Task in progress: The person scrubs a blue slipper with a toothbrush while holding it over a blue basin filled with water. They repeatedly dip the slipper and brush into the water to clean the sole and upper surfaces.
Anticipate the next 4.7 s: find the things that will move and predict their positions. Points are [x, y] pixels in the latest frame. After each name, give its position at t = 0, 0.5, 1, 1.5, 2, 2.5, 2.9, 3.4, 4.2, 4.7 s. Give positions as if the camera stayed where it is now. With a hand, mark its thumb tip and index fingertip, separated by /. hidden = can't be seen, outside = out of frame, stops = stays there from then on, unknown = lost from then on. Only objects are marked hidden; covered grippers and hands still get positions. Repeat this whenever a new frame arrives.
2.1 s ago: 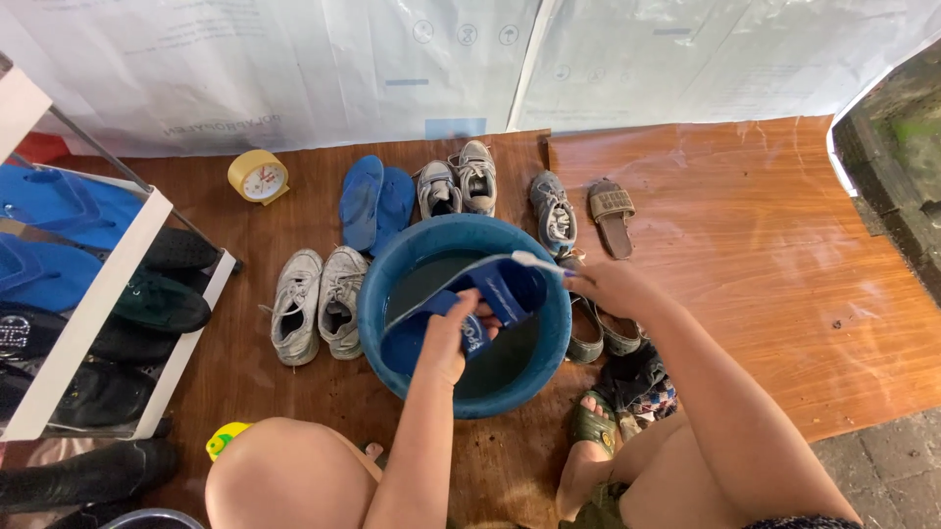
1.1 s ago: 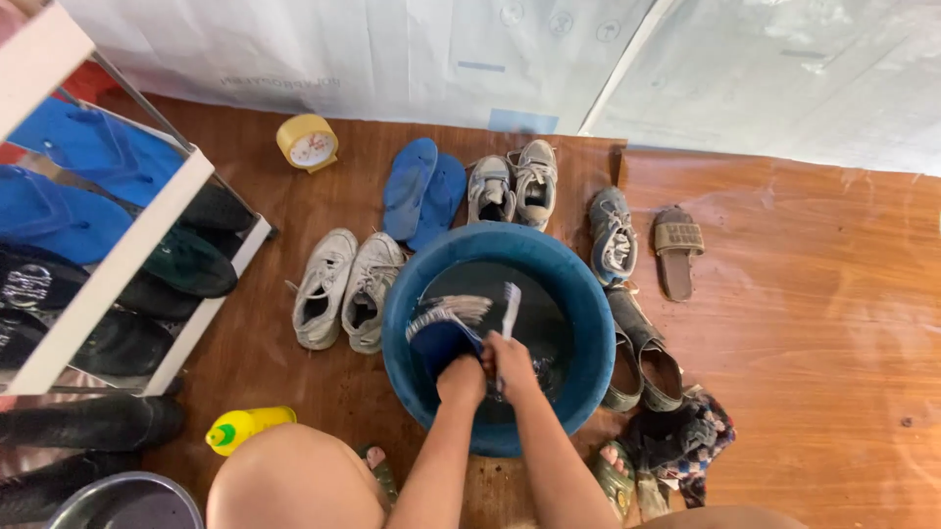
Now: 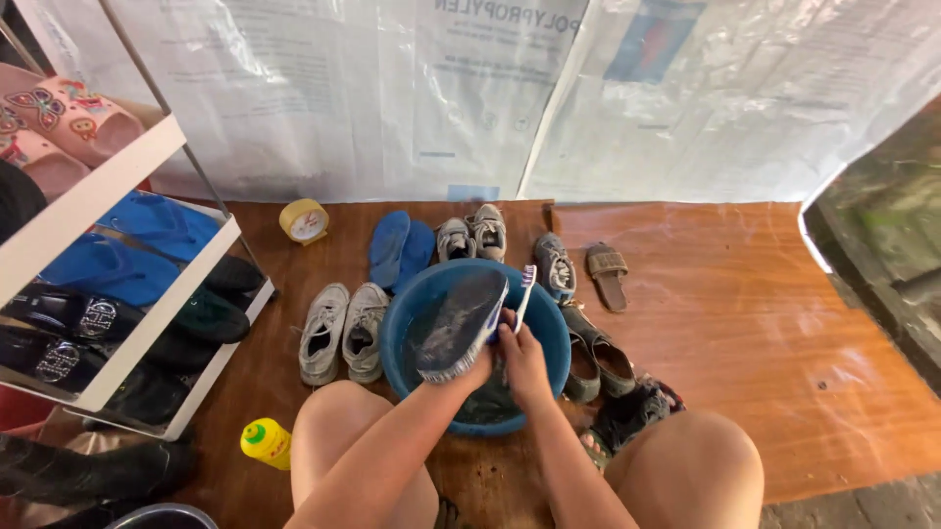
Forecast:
blue slide slipper with white lettered edge: [463, 325] [459, 342] [479, 323] [451, 336] [416, 323] [435, 339] [450, 329] [438, 302] [443, 294] [442, 306]
white and purple toothbrush: [523, 301] [509, 323] [531, 317] [486, 300] [522, 366] [469, 313] [495, 314] [429, 324] stops
left hand: [506, 332]/[499, 332] [499, 361]/[489, 357] [505, 383]/[502, 353] [430, 325]/[425, 318] [398, 312]/[385, 321] [430, 323]/[413, 323] [439, 314]/[422, 307] [417, 296]/[400, 291] [422, 298]/[408, 291] [418, 310]/[409, 292]
right hand: [496, 327]/[497, 311] [493, 342]/[488, 336] [520, 330]/[517, 343] [478, 310]/[475, 323] [512, 370]/[509, 379] [457, 314]/[446, 320] [485, 322]/[478, 323] [441, 358]/[433, 328] stops

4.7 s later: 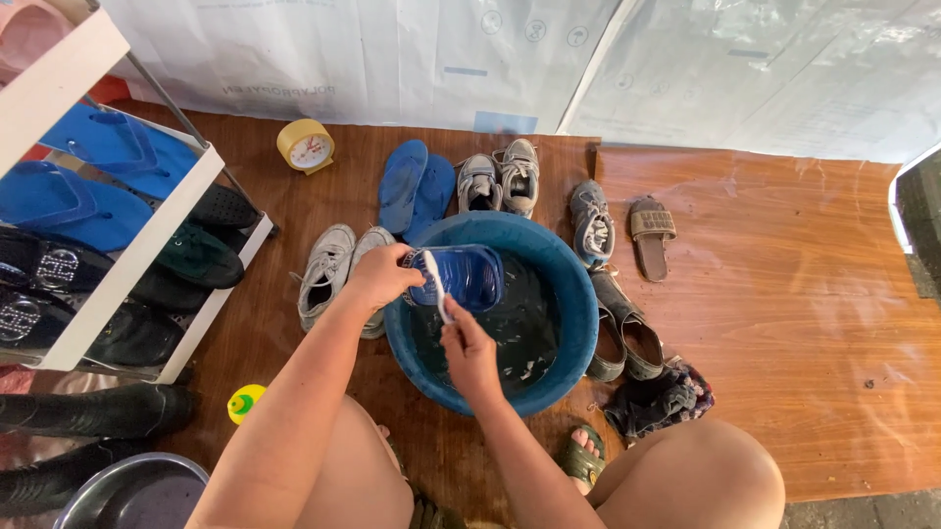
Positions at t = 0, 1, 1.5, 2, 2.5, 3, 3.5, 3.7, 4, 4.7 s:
blue slide slipper with white lettered edge: [456, 276] [450, 292] [440, 287] [443, 280] [440, 284] [436, 286] [436, 290] [429, 299] [435, 304] [437, 299]
white and purple toothbrush: [440, 289] [460, 288] [463, 288] [456, 286] [458, 289] [439, 294] [454, 294] [445, 295] [461, 293] [471, 288]
left hand: [426, 281]/[418, 255] [420, 284]/[416, 259] [413, 269]/[419, 260] [413, 266]/[415, 256] [413, 263]/[417, 261] [414, 259]/[414, 261] [415, 262]/[415, 268] [419, 266]/[416, 264] [430, 276]/[431, 232] [433, 272]/[421, 215]
right hand: [447, 331]/[447, 302] [468, 327]/[466, 297] [471, 328]/[468, 300] [461, 329]/[461, 298] [464, 331]/[464, 300] [448, 334]/[448, 304] [464, 330]/[462, 302] [456, 332]/[454, 304] [468, 329]/[468, 300] [478, 323]/[476, 293]

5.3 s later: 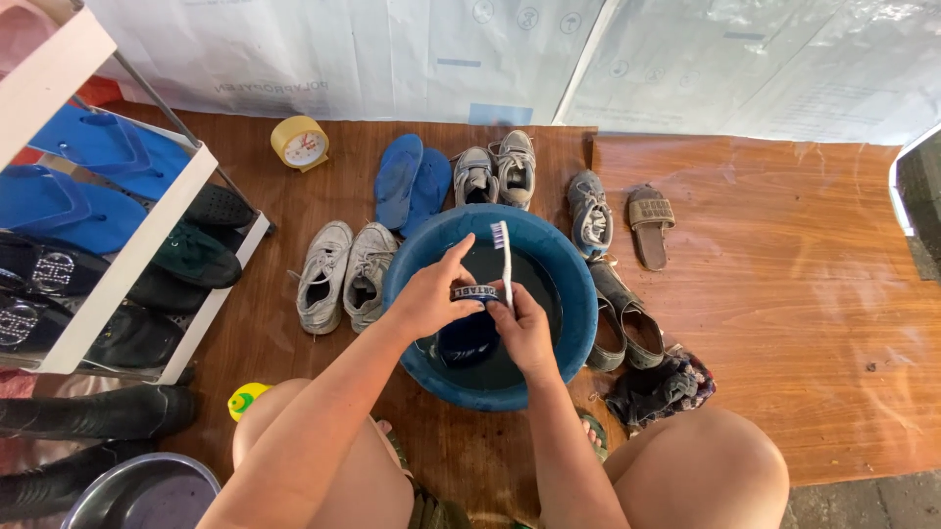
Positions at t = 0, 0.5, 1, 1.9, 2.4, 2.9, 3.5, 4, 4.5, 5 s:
blue slide slipper with white lettered edge: [468, 325] [467, 293] [443, 267] [440, 275] [445, 272] [445, 273] [483, 295] [518, 291] [536, 285] [523, 300]
white and purple toothbrush: [507, 269] [532, 253] [494, 258] [485, 260] [489, 259] [490, 257] [538, 259] [556, 267] [588, 269] [565, 265]
left hand: [476, 306]/[471, 235] [461, 287]/[450, 263] [439, 261]/[424, 245] [435, 272]/[422, 266] [439, 270]/[424, 258] [441, 270]/[425, 264] [487, 293]/[471, 268] [487, 338]/[468, 274] [479, 360]/[481, 361] [458, 296]/[466, 288]
right hand: [489, 304]/[489, 288] [536, 285]/[540, 259] [498, 300]/[502, 267] [494, 300]/[491, 268] [497, 299]/[496, 267] [495, 299]/[495, 267] [505, 290]/[514, 275] [535, 292]/[539, 286] [555, 288]/[565, 284] [543, 295]/[548, 287]

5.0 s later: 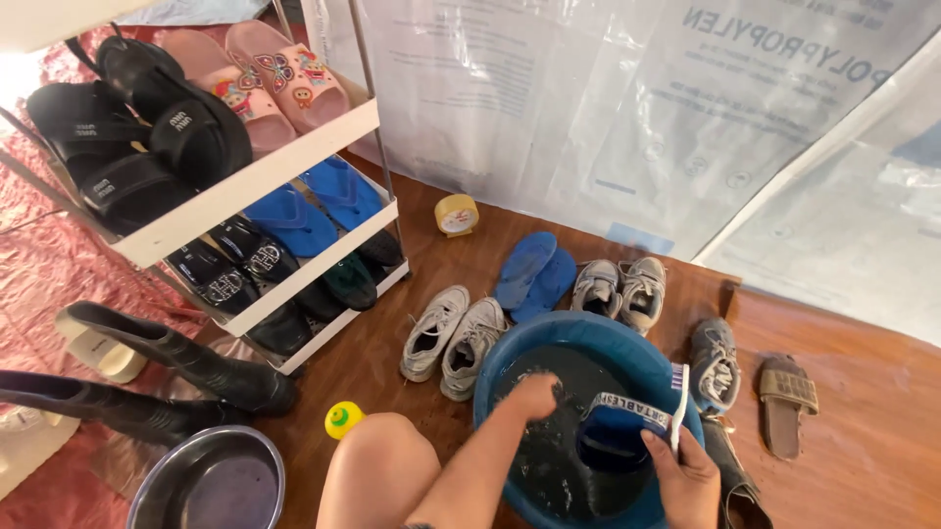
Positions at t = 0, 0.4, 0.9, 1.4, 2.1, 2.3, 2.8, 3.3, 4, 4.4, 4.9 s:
blue slide slipper with white lettered edge: [620, 431] [613, 443] [614, 450] [595, 406] [581, 406] [573, 400] [582, 409] [585, 412] [587, 407] [600, 412] [582, 403]
white and purple toothbrush: [678, 411] [698, 411] [712, 387] [656, 388] [631, 401] [616, 406] [660, 399] [668, 394] [666, 402] [639, 418] [644, 408]
left hand: [550, 398]/[560, 393] [574, 449]/[640, 408] [588, 478]/[637, 418] [610, 409]/[595, 378] [604, 412]/[576, 375] [600, 408]/[570, 367] [586, 438]/[581, 379] [576, 455]/[586, 384] [570, 449]/[590, 372] [579, 458]/[605, 375] [567, 429]/[609, 380]
right hand: [645, 434]/[652, 428] [664, 443]/[657, 415] [668, 414]/[671, 437] [669, 428]/[669, 396] [644, 440]/[640, 410] [637, 444]/[629, 417] [672, 438]/[671, 410] [679, 437]/[677, 407] [683, 443]/[674, 416] [654, 442]/[637, 418] [663, 447]/[657, 423]

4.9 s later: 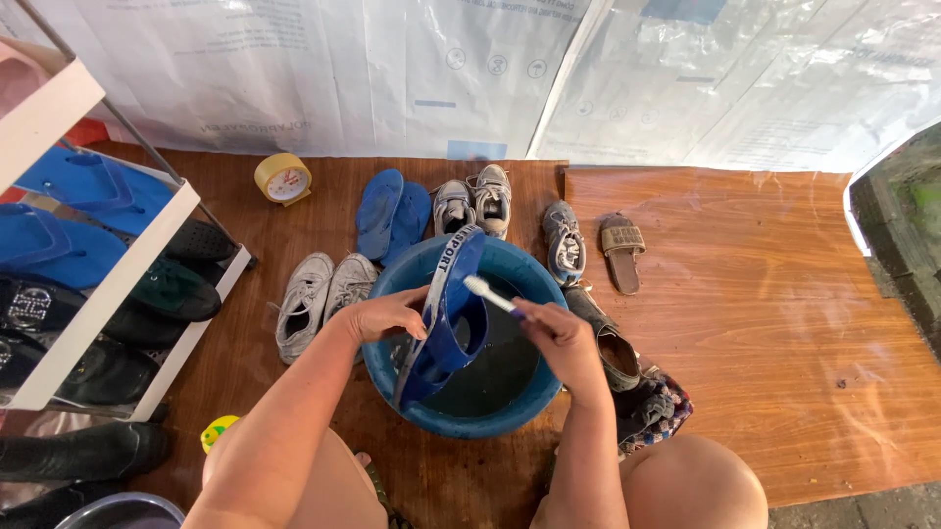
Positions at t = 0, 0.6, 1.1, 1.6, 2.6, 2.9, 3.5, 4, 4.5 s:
blue slide slipper with white lettered edge: [444, 317] [458, 316] [441, 306] [475, 291] [486, 309] [464, 318] [467, 302] [460, 283] [473, 296]
white and purple toothbrush: [498, 300] [503, 326] [494, 271] [508, 313] [519, 296] [505, 300] [510, 311] [514, 314] hidden
left hand: [433, 346]/[465, 288] [447, 356]/[456, 280] [428, 343]/[442, 273] [450, 336]/[465, 253] [475, 363]/[480, 273] [450, 362]/[466, 281] [441, 350]/[458, 263] [445, 318]/[439, 240] [458, 342]/[466, 258]
right hand: [523, 326]/[512, 308] [525, 341]/[509, 321] [504, 273]/[508, 285] [539, 316]/[541, 318] [545, 303]/[535, 294] [533, 295]/[526, 293] [534, 311]/[533, 311] [539, 318]/[529, 321] [518, 312]/[519, 309]

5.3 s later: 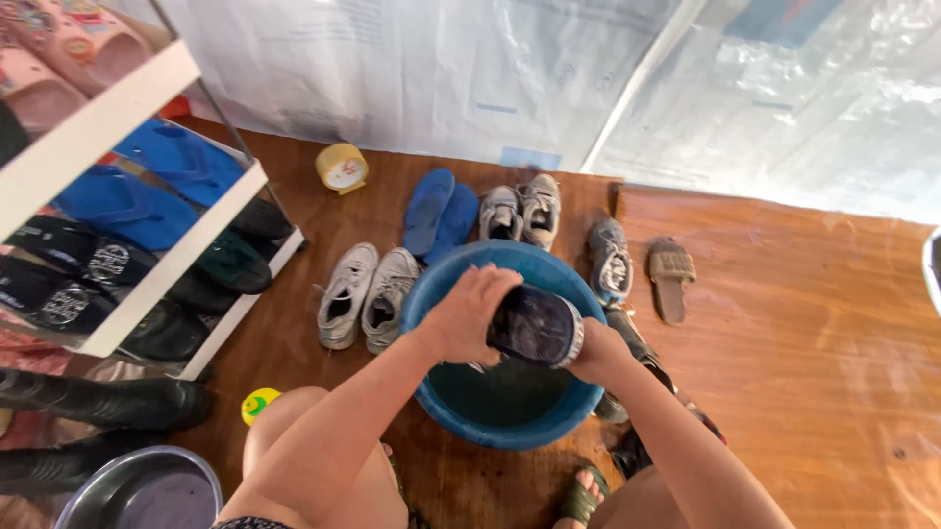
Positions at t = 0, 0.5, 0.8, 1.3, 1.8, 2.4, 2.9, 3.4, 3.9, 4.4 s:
blue slide slipper with white lettered edge: [529, 325] [529, 322] [529, 319] [506, 282] [503, 320] [497, 328] [491, 342] [508, 302] [510, 301] [499, 321]
white and purple toothbrush: hidden hidden hidden [550, 318] [545, 311] [544, 335] [546, 321] [536, 339] [559, 336] [553, 310]
left hand: [490, 358]/[518, 278] [494, 364]/[518, 282] [498, 351]/[513, 273] [491, 329]/[484, 249] [489, 358]/[506, 286] [487, 361]/[506, 292] [484, 368]/[506, 312] [479, 345]/[496, 268] [488, 329]/[490, 257] [484, 363]/[500, 286]
right hand: [558, 347]/[564, 358] [570, 330]/[570, 331] [547, 356]/[549, 343] [582, 340]/[571, 332] [578, 316]/[566, 313] [587, 332]/[576, 336] [580, 300]/[586, 313] [570, 345]/[568, 344] [572, 341]/[573, 340] [581, 314]/[570, 305]

